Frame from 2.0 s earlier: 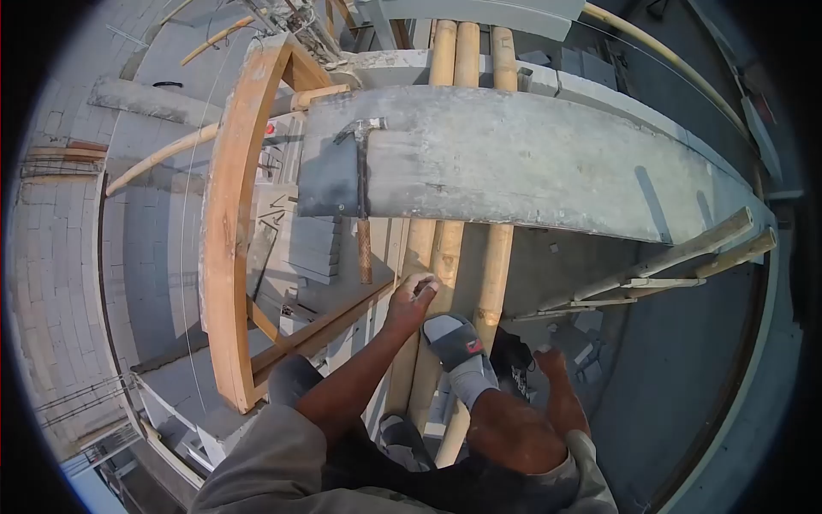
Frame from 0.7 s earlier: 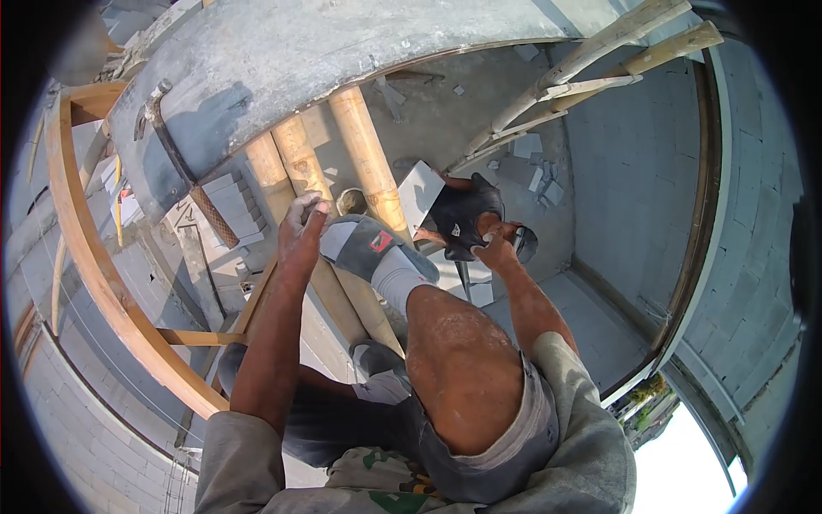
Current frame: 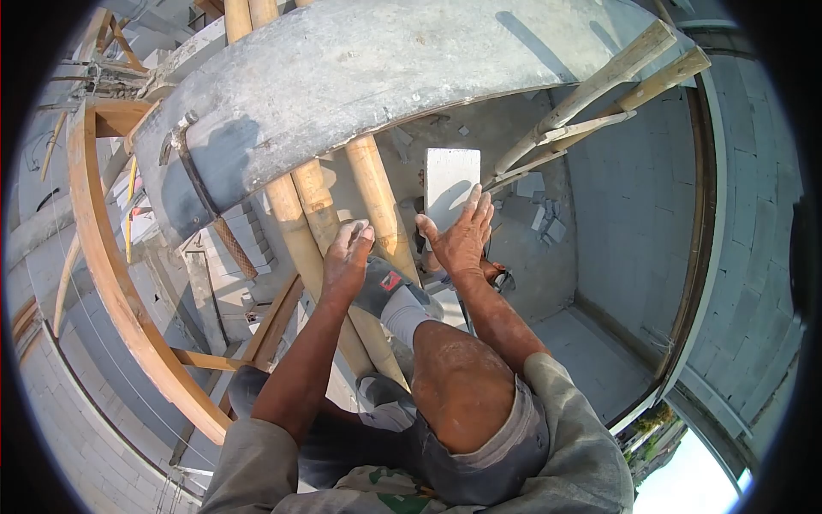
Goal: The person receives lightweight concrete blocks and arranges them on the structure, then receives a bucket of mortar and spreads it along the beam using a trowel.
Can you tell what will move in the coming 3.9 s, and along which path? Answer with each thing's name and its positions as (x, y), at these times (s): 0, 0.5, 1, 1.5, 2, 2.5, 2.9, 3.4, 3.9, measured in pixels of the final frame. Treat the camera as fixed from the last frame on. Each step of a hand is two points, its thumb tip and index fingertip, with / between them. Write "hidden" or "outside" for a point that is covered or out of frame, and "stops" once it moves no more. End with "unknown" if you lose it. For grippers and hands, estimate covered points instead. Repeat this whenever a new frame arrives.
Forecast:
light grey concrete block: (451, 190) (432, 170) (436, 159) (383, 170) (349, 214) (381, 209) (378, 211) (372, 147) (395, 58)
left hand: (367, 233)/(365, 226) (442, 234)/(392, 181) (449, 210)/(400, 154) (413, 249)/(344, 164) (310, 298)/(247, 252) (270, 293)/(243, 245) (265, 269)/(242, 241) (208, 132)/(213, 112) (247, 5)/(245, 20)
right hand: (421, 222)/(480, 189) (434, 173)/(485, 145) (488, 142)/(484, 143) (463, 99)/(453, 109) (366, 156)/(375, 128) (514, 146)/(526, 158) (514, 145)/(531, 160) (553, 187)/(553, 209) (568, 156)/(566, 181)

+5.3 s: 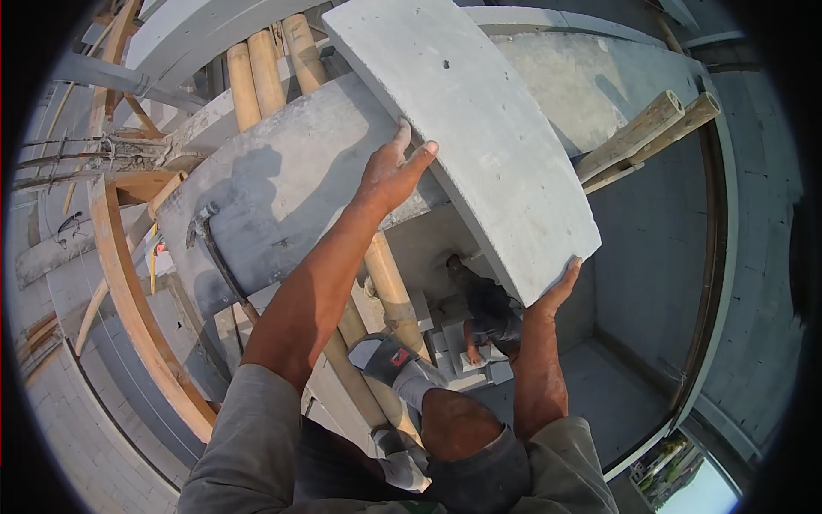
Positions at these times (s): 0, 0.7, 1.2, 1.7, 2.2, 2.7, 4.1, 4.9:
light grey concrete block: (478, 135) (528, 136) (510, 134) (491, 141) (499, 138) (508, 143) stops
light grey concrete block: hidden hidden (479, 242) (479, 242) (479, 242) (468, 282) (511, 340) (469, 303)
left hand: (437, 149)/(398, 130) (340, 188)/(322, 149) (354, 204)/(341, 147) (353, 203)/(338, 150) (409, 213)/(392, 148) (467, 270)/(436, 228) (493, 340)/(481, 267) (480, 320)/(418, 272)
right hand: (581, 258)/(565, 240) (596, 262)/(574, 249) (582, 274)/(563, 270) (579, 270)/(552, 279) (580, 267)/(556, 292) (499, 307)/(487, 313) (466, 315)/(453, 318) (465, 296)/(446, 285)

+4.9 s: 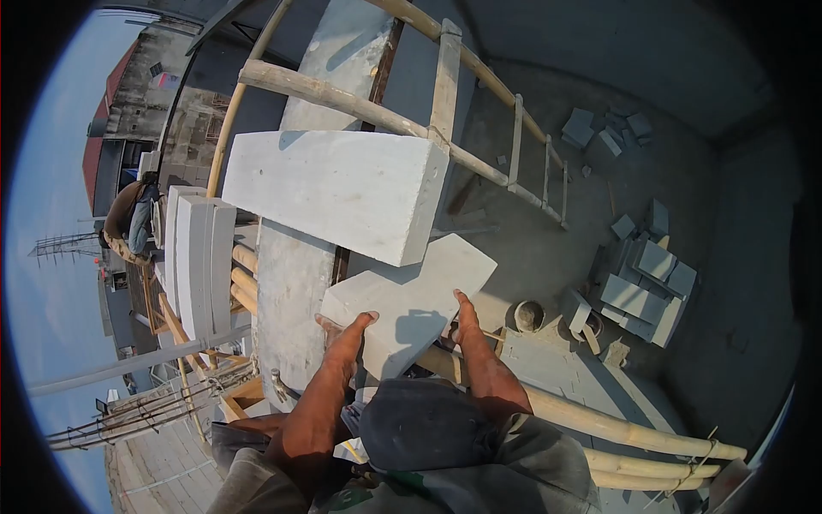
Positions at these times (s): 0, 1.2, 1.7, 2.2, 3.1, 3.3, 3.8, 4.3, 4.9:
light grey concrete block: (408, 303) (410, 327) (416, 330) (399, 346) (302, 302) (305, 297) (310, 297) (297, 294) (292, 264)
left hand: (375, 317)/(316, 323) (335, 397)/(329, 375) (325, 390)/(330, 374) (286, 385)/(291, 357) (218, 271)/(235, 268) (228, 266)/(240, 270) (233, 263)/(238, 276) (211, 247)/(228, 262) (212, 219)/(216, 225)
right hand: (454, 290)/(448, 294) (512, 234)/(535, 225) (516, 233)/(539, 232) (547, 268)/(562, 281) (455, 338)/(463, 348) (446, 339)/(458, 347) (414, 336)/(441, 322) (382, 346)/(410, 330) (351, 303)/(390, 304)

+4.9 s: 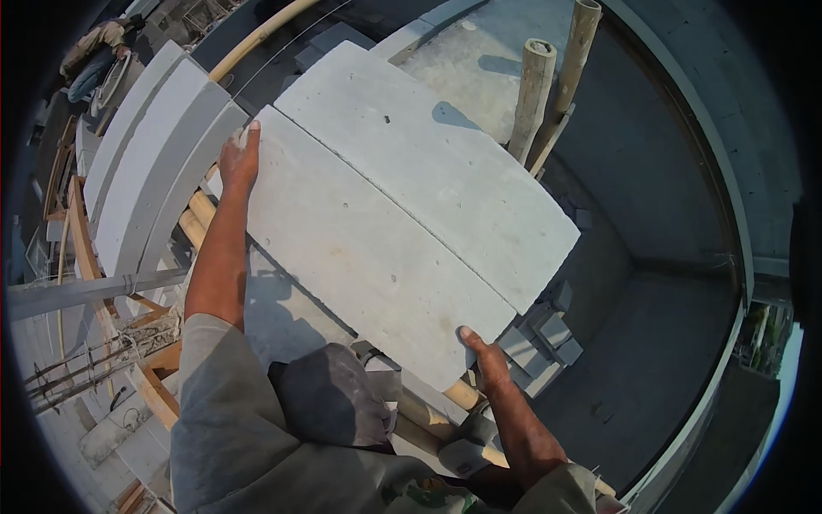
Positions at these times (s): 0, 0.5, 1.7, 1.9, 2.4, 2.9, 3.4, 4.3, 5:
left hand: (256, 124)/(238, 131) (251, 224)/(225, 227) unknown
right hand: (465, 333)/(464, 333) (542, 309)/(508, 299) (535, 289)/(515, 269) (535, 288)/(515, 268) (535, 286)/(515, 269) (561, 245)/(551, 235) (563, 239)/(553, 225) (560, 240)/(553, 230) (525, 388)/(532, 388)

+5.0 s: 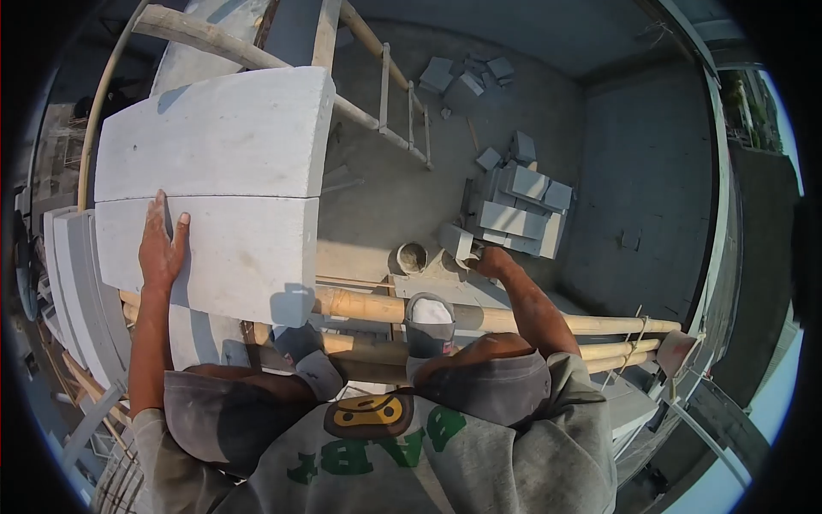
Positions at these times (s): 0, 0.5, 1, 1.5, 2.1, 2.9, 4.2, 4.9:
left hand: (183, 215)/(161, 191) (188, 208)/(165, 186) (188, 202)/(160, 186) (191, 202)/(157, 189) (192, 202)/(155, 189) (192, 201)/(161, 206) (197, 206)/(163, 210) (192, 207)/(165, 211)
right hand: (466, 264)/(482, 259) (477, 247)/(491, 246) (476, 252)/(486, 250) (469, 250)/(480, 246) (469, 250)/(482, 247) (469, 249)/(483, 246) (469, 247)/(482, 242) (476, 244)/(486, 243)

